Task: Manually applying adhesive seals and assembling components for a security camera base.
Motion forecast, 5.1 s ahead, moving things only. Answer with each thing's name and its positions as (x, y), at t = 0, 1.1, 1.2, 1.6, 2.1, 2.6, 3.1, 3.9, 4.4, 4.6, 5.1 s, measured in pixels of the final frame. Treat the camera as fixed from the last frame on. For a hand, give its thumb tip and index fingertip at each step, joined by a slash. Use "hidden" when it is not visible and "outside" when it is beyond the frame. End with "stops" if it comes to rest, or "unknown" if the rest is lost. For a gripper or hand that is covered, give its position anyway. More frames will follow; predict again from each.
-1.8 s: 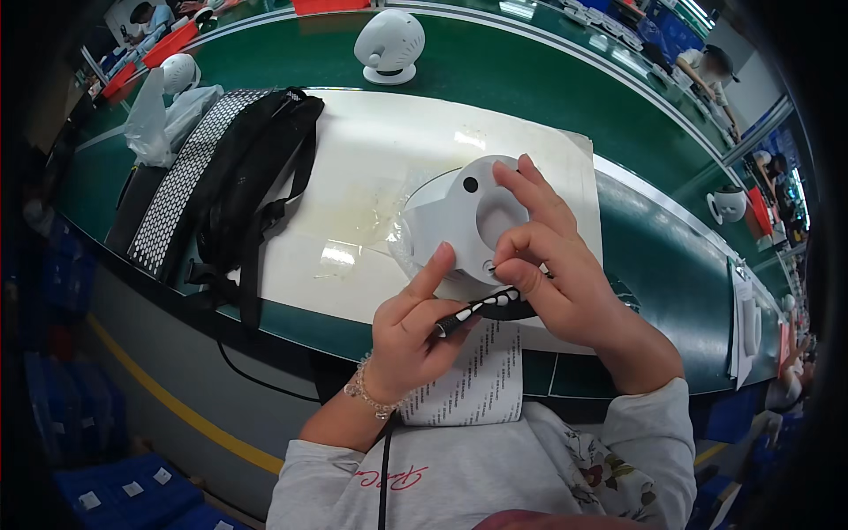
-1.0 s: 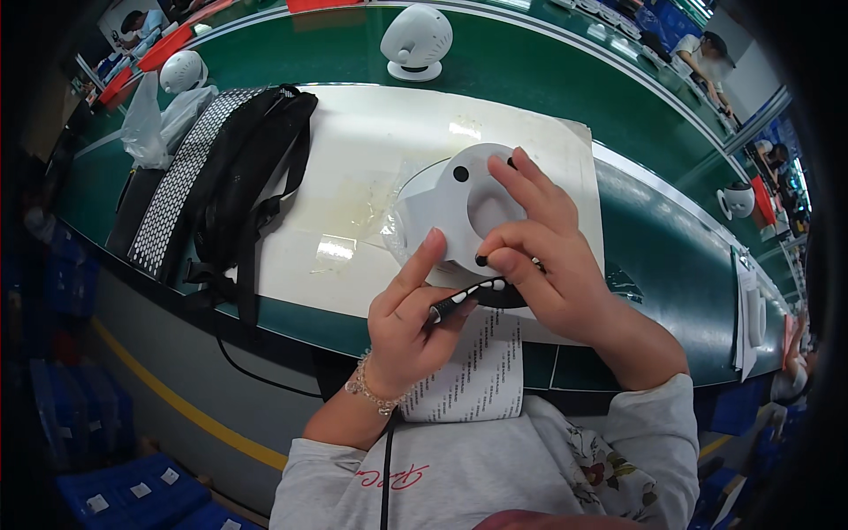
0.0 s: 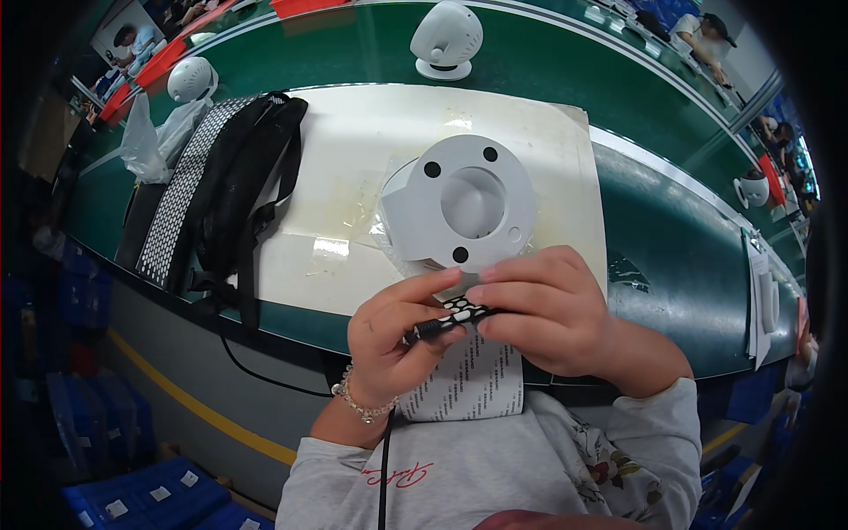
black adhesive pad sheet: (457, 314) (491, 290) (493, 297) (498, 297) (497, 295) (504, 291) (499, 306) (455, 329) (447, 307) (446, 318) (461, 302)
white security camera: (460, 207) (465, 202) (476, 191) (633, 81) (738, 152) stops
white security camera: (447, 38) (447, 38) (447, 38) (447, 38) (541, 42) (563, 65) (471, 210) (463, 209) stops
small round black pad: (460, 254) (460, 254) (487, 244) hidden hidden hidden hidden hidden hidden hidden hidden
small round black pad: hidden hidden hidden hidden hidden hidden hidden hidden (482, 286) (483, 286) (543, 246)
left hand: (467, 334)/(444, 312) (461, 309)/(436, 302) (463, 317)/(439, 311) (472, 329)/(444, 315) (467, 329)/(441, 310) (473, 329)/(453, 298) (483, 363)/(447, 308) (481, 368)/(452, 319) (452, 331)/(410, 294) (452, 329)/(441, 305) (448, 317)/(435, 308)
right hand: (496, 329)/(494, 321) (517, 230)/(505, 206) (523, 209)/(502, 181) (618, 110)/(618, 98) (516, 106)/(520, 90) (567, 82)/(574, 72) (506, 176)/(501, 132) (487, 338)/(475, 329) (487, 322)/(492, 288) (489, 319)/(493, 299) (514, 301)/(538, 254)

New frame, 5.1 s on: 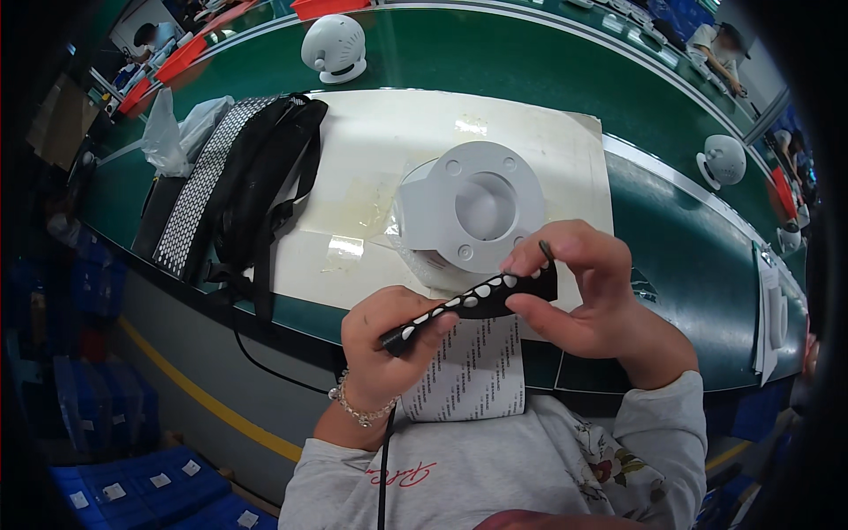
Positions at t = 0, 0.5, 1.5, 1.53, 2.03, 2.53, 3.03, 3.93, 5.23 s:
black adhesive pad sheet: (466, 301) (460, 298) (490, 294) (491, 294) (492, 293) (485, 296) (472, 298) (465, 299) (489, 292)
white security camera: (472, 212) (472, 212) (471, 215) (472, 214) (470, 215) (439, 210) (429, 217) (458, 213) (472, 212)
small round black pad: hidden (510, 272) (514, 127) (514, 129) (482, 168) (464, 179) (449, 172) stops
small round black pad: (546, 249) (528, 304) (529, 81) (529, 84) (484, 115) (458, 126) (464, 173) (471, 257) (463, 259)
left hand: (454, 316)/(442, 306) (444, 311)/(426, 308) (465, 316)/(459, 297) (465, 316)/(459, 299) (467, 311)/(457, 296) (471, 308)/(461, 293) (469, 308)/(456, 293) (468, 303)/(456, 292) (456, 300)/(432, 297)
right hand: (518, 302)/(539, 255) (508, 289)/(525, 294) (525, 175)/(530, 77) (525, 176)/(530, 80) (502, 173)/(494, 111) (483, 175)/(461, 127) (491, 221)/(463, 189) (475, 334)/(492, 250) (546, 255)/(549, 242)

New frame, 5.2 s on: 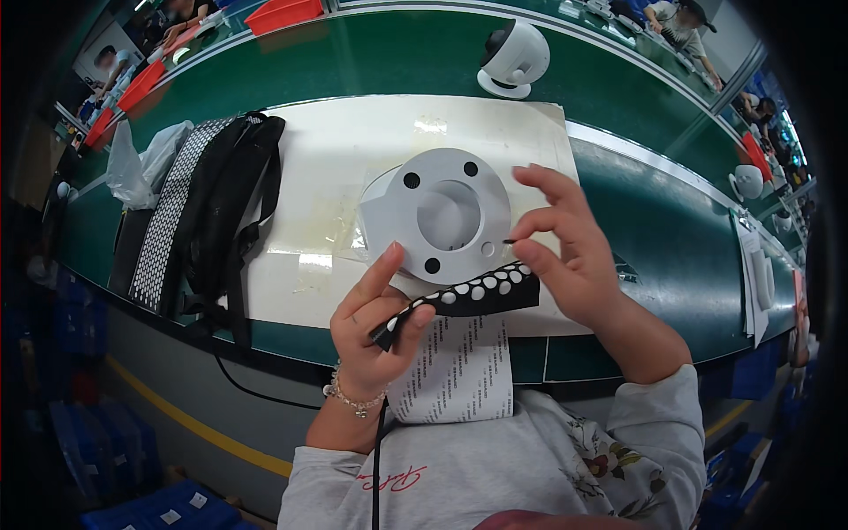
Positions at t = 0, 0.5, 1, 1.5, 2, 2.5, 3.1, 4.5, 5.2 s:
black adhesive pad sheet: (464, 295) (456, 298) (462, 309) (462, 309) (465, 308) (427, 328) (416, 312) (422, 313) (433, 314)
white security camera: (437, 217) (437, 218) (435, 134) (488, 42) (533, 46) stops
white security camera: (514, 58) (514, 58) (514, 58) (514, 58) (611, 90) (432, 210) stops
small round black pad: (470, 168) (470, 168) (450, 79) hidden hidden hidden hidden hidden hidden
small round black pad: (411, 180) (411, 180) (419, 107) hidden hidden hidden hidden hidden hidden
small round black pad: (432, 265) (432, 265) (491, 168) hidden hidden hidden hidden hidden hidden
small round black pad: (509, 241) (488, 249) hidden hidden hidden hidden hidden hidden hidden
small round black pad: hidden hidden hidden hidden hidden hidden hidden (486, 275) (502, 249)
left hand: (431, 308)/(406, 307) (434, 307)/(411, 309) (436, 327)/(418, 317) (441, 336)/(423, 318) (446, 327)/(418, 318) (397, 355)/(370, 335) (375, 338)/(370, 328) (383, 326)/(380, 324) (405, 341)/(382, 327)
right hand: (518, 251)/(520, 238) (509, 281)/(507, 245) (507, 129)/(483, 118) (485, 102)/(489, 98) (596, 100)/(604, 90) (457, 171)/(444, 134) (494, 310)/(497, 273) (488, 320)/(488, 282) (498, 307)/(503, 263)

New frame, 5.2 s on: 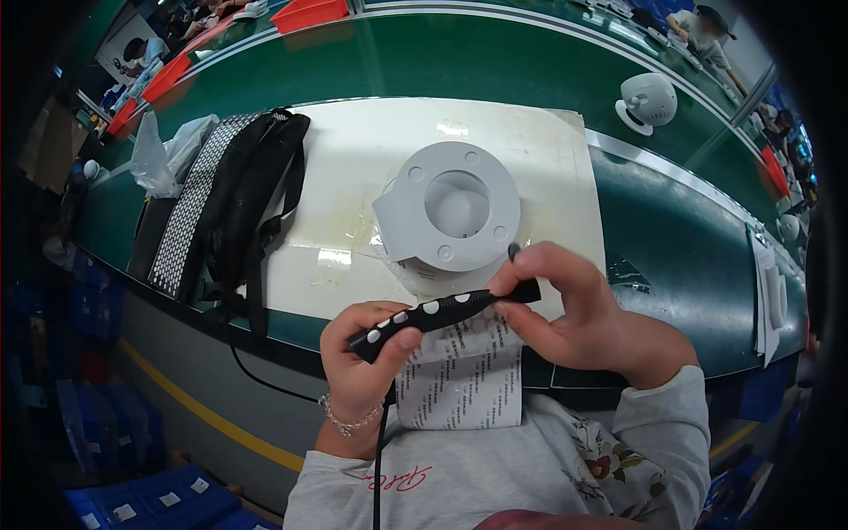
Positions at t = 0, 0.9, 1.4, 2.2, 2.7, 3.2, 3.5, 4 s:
black adhesive pad sheet: (444, 311) (442, 300) (425, 302) (431, 291) (427, 297) (430, 298) (468, 295) (468, 304)
small round black pad: (513, 252) (554, 126) (563, 293) (552, 278) (534, 317) (586, 314) (554, 71) (485, 65)
small round black pad: hidden (512, 191) (503, 279) (526, 235) (525, 285) (540, 304) (522, 129) (475, 130)
small round black pad: hidden hidden hidden hidden hidden hidden (504, 177) (478, 174)
left hand: (416, 336)/(395, 322) (407, 310)/(384, 305) (378, 310)/(364, 309) (388, 299)/(383, 304) (390, 303)/(381, 307) (387, 303)/(378, 303) (435, 314)/(422, 302) (438, 325)/(428, 314)
right hand: (508, 309)/(511, 264) (521, 229)/(549, 118) (507, 326)/(554, 286) (511, 290)/(538, 293) (522, 298)/(520, 332) (527, 315)/(569, 331) (522, 183)/(564, 64) (489, 170)/(488, 64)

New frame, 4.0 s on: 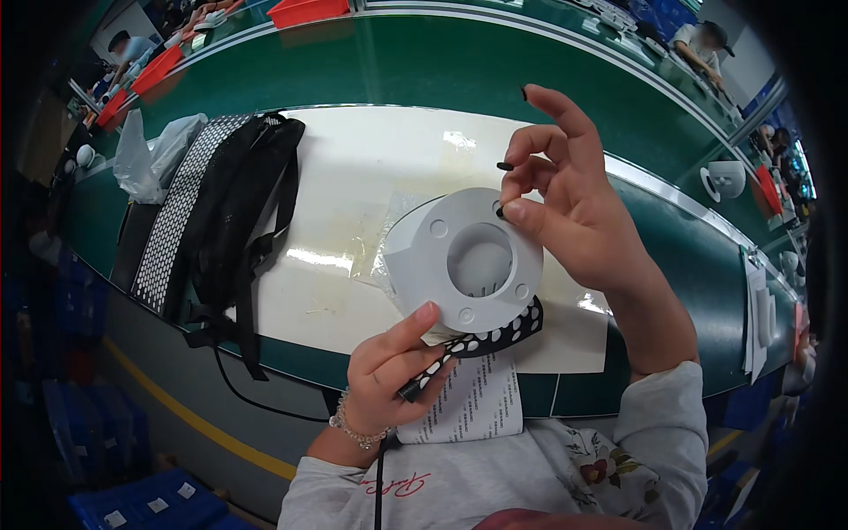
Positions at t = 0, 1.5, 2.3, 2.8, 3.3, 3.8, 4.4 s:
black adhesive pad sheet: (477, 342) (479, 343) (473, 344) (465, 346) (468, 348) (455, 356) (479, 343)
white security camera: (464, 261) (447, 273) (447, 271) (446, 279) (460, 281) (469, 286) (468, 284)
small round black pad: (525, 93) hidden (485, 267) (468, 318) stops
small round black pad: (505, 166) (450, 218) (440, 231) stops
right hand: (516, 210)/(525, 90) (469, 218)/(458, 116) (501, 289)/(495, 270) (483, 323)/(476, 303) (502, 378)/(512, 336) (505, 370)/(508, 358) (535, 316)/(535, 302)

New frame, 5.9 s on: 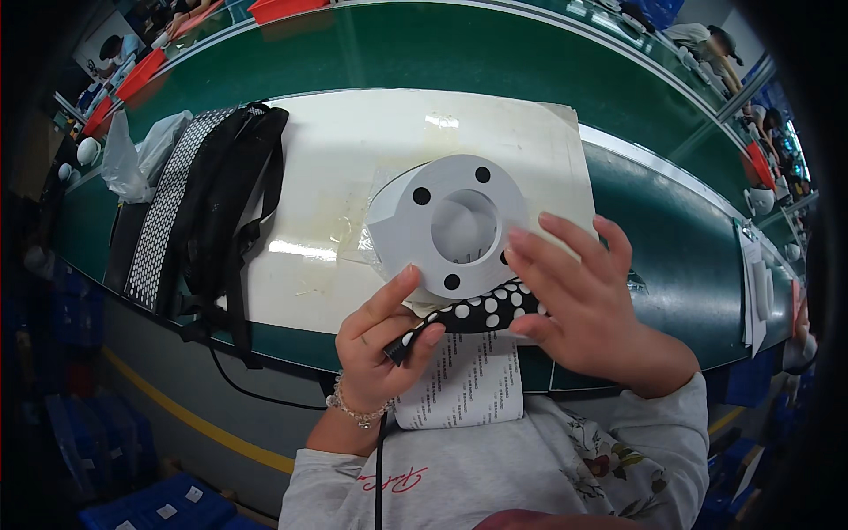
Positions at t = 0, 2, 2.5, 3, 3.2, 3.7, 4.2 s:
black adhesive pad sheet: (466, 315) (413, 282) (423, 292) (422, 296) (422, 298) (425, 299) (424, 292)
white security camera: (449, 229) (681, 120) stops
left hand: (442, 327)/(416, 325) (415, 316)/(367, 271) (422, 319)/(383, 292) (407, 318)/(383, 301) (403, 321)/(383, 306) (418, 315)/(398, 289) (411, 309)/(397, 297)
right hand: (524, 310)/(527, 252) (452, 299)/(438, 253) (451, 300)/(442, 268) (453, 299)/(447, 280) (454, 302)/(450, 286) (449, 305)/(453, 291) (455, 295)/(440, 265)

